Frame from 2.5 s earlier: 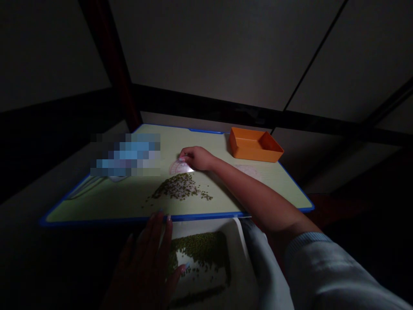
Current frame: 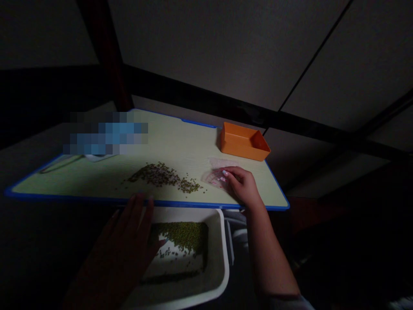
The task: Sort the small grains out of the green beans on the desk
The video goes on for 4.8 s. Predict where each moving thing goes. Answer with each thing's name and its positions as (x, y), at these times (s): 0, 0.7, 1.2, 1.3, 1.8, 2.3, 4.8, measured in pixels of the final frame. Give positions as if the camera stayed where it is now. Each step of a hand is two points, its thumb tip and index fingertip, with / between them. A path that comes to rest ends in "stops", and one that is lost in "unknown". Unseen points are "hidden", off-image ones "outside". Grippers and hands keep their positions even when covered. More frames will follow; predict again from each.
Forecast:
clear pink plastic protractor: (212, 178) (211, 184) (211, 187) (210, 188) (209, 190) (209, 192) (209, 184)
left hand: (160, 238)/(153, 205) (159, 235)/(153, 203) (166, 240)/(152, 202) (166, 241)/(153, 202) (167, 241)/(154, 203) (166, 241)/(154, 201) (178, 238)/(167, 201)
right hand: (224, 173)/(218, 172) (219, 179)/(212, 179) (217, 181)/(212, 182) (217, 181)/(212, 182) (215, 185)/(211, 185) (213, 186)/(209, 185) (211, 178)/(208, 177)

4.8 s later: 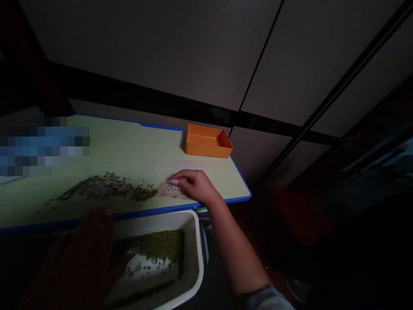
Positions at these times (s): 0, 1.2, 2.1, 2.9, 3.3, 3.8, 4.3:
clear pink plastic protractor: (168, 189) (166, 187) (163, 196) (165, 193) (167, 187) (167, 189) (168, 192)
left hand: (133, 256)/(111, 217) (103, 261)/(84, 225) (100, 260)/(82, 224) (103, 261)/(85, 223) (103, 261)/(84, 225) (103, 261)/(83, 224) (106, 262)/(86, 221)
right hand: (170, 182)/(167, 181) (172, 181)/(168, 181) (167, 190)/(165, 186) (169, 187)/(166, 184) (172, 181)/(167, 179) stops

